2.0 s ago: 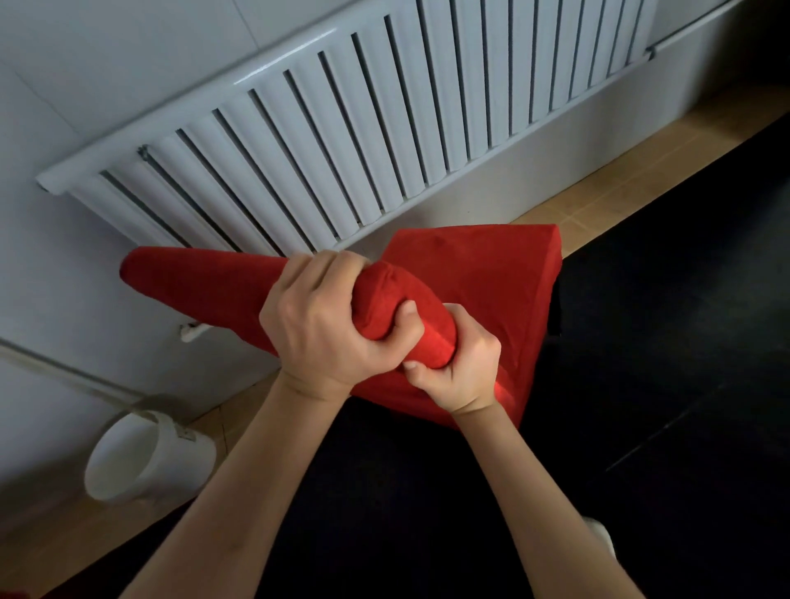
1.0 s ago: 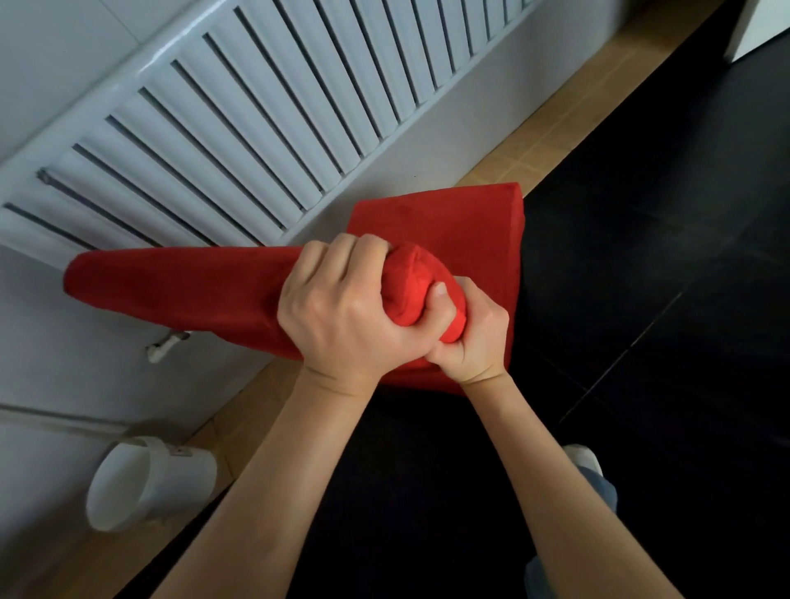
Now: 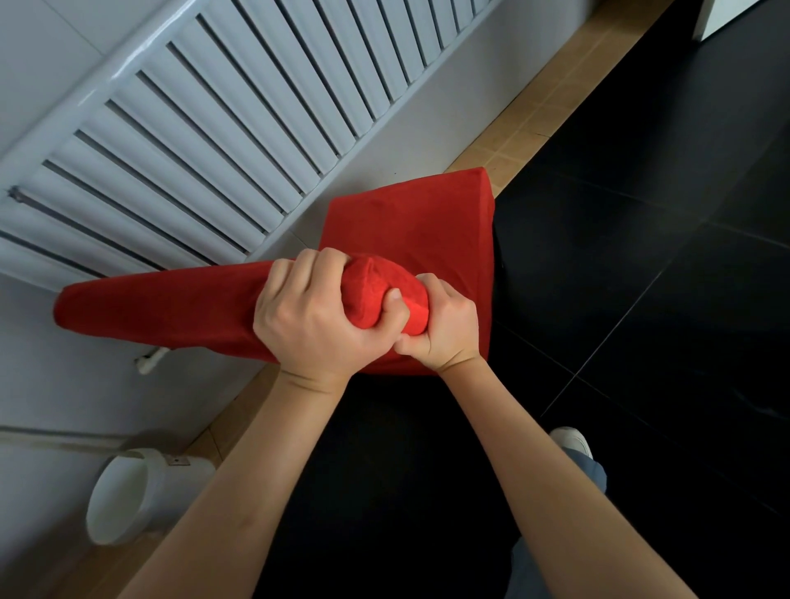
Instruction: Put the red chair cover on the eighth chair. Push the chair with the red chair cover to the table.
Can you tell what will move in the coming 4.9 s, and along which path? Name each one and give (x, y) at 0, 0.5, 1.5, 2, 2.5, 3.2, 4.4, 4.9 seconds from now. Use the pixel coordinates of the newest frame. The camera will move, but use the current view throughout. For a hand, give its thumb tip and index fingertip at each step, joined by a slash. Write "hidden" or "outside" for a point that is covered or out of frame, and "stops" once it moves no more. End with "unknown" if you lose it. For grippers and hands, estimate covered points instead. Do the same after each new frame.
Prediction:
left hand: (386, 276)/(340, 272) (385, 276)/(338, 271) (314, 307)/(276, 294) (315, 308)/(279, 296) (313, 310)/(278, 293) (314, 319)/(280, 294) (184, 175)/(160, 135) (261, 77)/(243, 31)
right hand: (384, 318)/(410, 289) (386, 319)/(411, 290) (322, 347)/(365, 305) (320, 349)/(368, 304) (327, 347)/(365, 310) (326, 353)/(371, 296) (331, 204)/(392, 166) (392, 119)/(468, 73)

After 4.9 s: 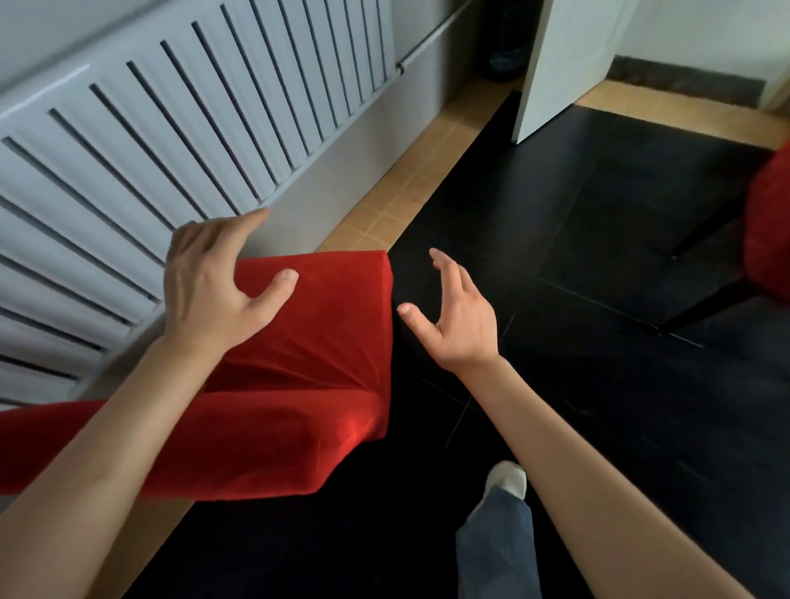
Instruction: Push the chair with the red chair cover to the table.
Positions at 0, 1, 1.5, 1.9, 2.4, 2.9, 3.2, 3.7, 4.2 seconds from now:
dining chair with red cover: (770, 235) (770, 235) (770, 235) (770, 235) (770, 235) (770, 235) (770, 235) (770, 235) outside
left hand: (288, 258)/(260, 212) outside outside outside outside outside outside outside outside
right hand: (396, 295)/(430, 249) outside outside outside outside outside outside outside outside

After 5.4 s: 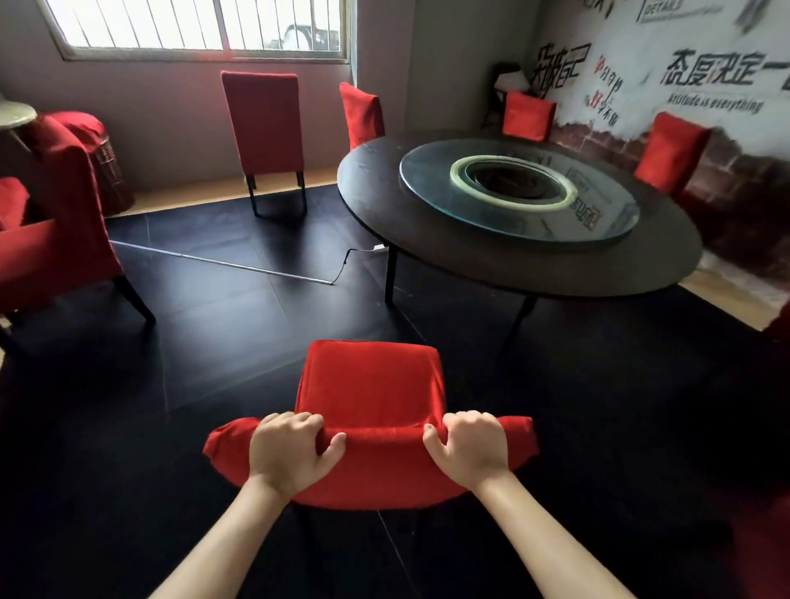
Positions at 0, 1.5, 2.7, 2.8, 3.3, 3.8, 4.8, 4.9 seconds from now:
dining chair with red cover: (374, 432) (424, 374) (365, 296) (365, 296) hidden hidden hidden hidden
left hand: (339, 433)/(310, 450) (397, 332)/(373, 341) (131, 228)/(118, 228) (120, 214)/(109, 214) (119, 155)/(109, 156) (81, 105)/(70, 107) (68, 108)/(51, 118) (64, 111)/(47, 121)
right hand: (427, 423)/(454, 448) (465, 348)/(481, 374) (207, 218)/(227, 209) (196, 210)/(215, 201) (176, 155)/(189, 147) (126, 116)/(138, 119) (75, 105)/(75, 106) (68, 108)/(68, 108)

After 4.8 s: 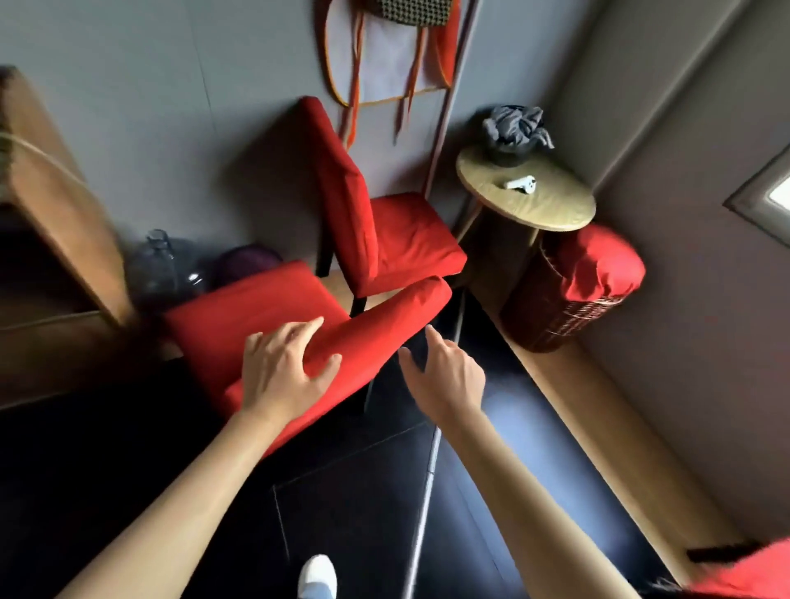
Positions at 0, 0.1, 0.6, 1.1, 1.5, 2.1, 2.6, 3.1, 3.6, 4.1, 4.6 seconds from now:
dining chair with red cover: (302, 346) (302, 346) (302, 346) (302, 346) (294, 358) (294, 362) (297, 359) (299, 361) (310, 369) (313, 418) (310, 490)
left hand: (336, 353)/(319, 326) (335, 345)/(316, 321) (367, 321)/(340, 308) (351, 338)/(316, 343) (343, 357)/(298, 363) (352, 373)/(296, 356) (356, 371)/(309, 350) (359, 378)/(312, 369) (368, 414)/(335, 403) (417, 469)/(377, 468) (473, 532)/(431, 555)
right hand: (404, 343)/(429, 334) (398, 330)/(421, 322) (407, 293)/(417, 280) (391, 308)/(386, 291) (384, 322)/(378, 310) (393, 348)/(371, 318) (390, 352)/(368, 321) (395, 355)/(373, 329) (416, 379)/(400, 355) (454, 415)/(429, 396) (479, 456)/(449, 443)

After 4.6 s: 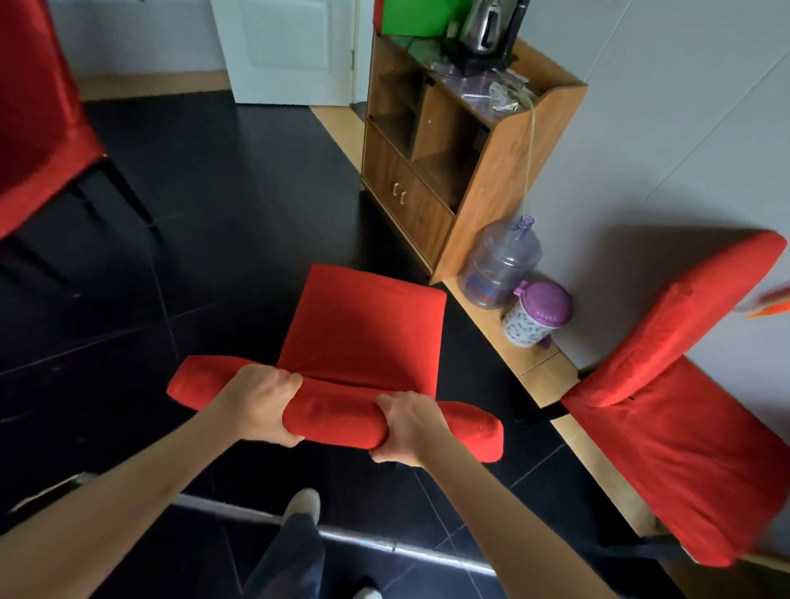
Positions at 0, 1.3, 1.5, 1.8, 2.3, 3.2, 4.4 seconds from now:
dining chair with red cover: (355, 373) (269, 289) (275, 275) (283, 252) (284, 231) (329, 242) (238, 203)
left hand: (302, 432)/(288, 394) (267, 322)/(237, 304) (280, 300)/(250, 283) (298, 267)/(269, 254) (301, 245)/(273, 237) (380, 250)/(353, 255) (290, 180)/(267, 183)
right hand: (373, 450)/(383, 414) (319, 303)/(309, 275) (328, 281)/(316, 256) (341, 250)/(325, 230) (339, 225)/(333, 203) (399, 221)/(388, 206) (293, 161)/(257, 156)

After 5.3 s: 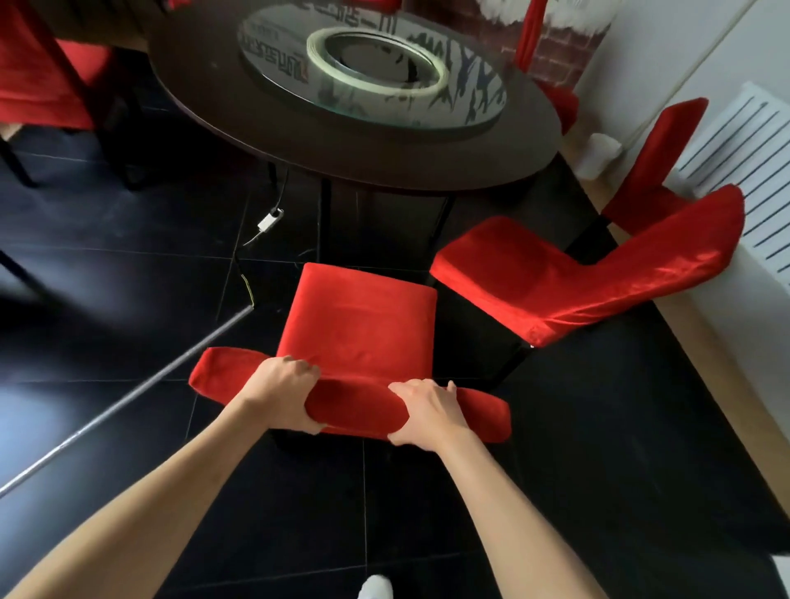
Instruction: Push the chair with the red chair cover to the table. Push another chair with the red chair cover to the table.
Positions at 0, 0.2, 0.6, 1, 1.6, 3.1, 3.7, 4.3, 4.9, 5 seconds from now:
dining chair with red cover: (355, 364) (367, 363) (369, 352) (367, 357) (356, 368) (360, 339) (364, 312) stops
left hand: (326, 418)/(308, 386) (371, 421)/(348, 391) (397, 401)/(369, 374) (402, 412)/(373, 387) (394, 437)/(360, 406) (400, 373)/(371, 327) (340, 370)/(298, 327) (88, 358)/(18, 333) outside outside
right hand: (388, 434)/(390, 385) (431, 428)/(424, 379) (451, 405)/(439, 361) (457, 412)/(446, 377) (452, 415)/(441, 383) (439, 379)/(439, 311) (405, 365)/(405, 295) (192, 330)/(176, 257) outside outside

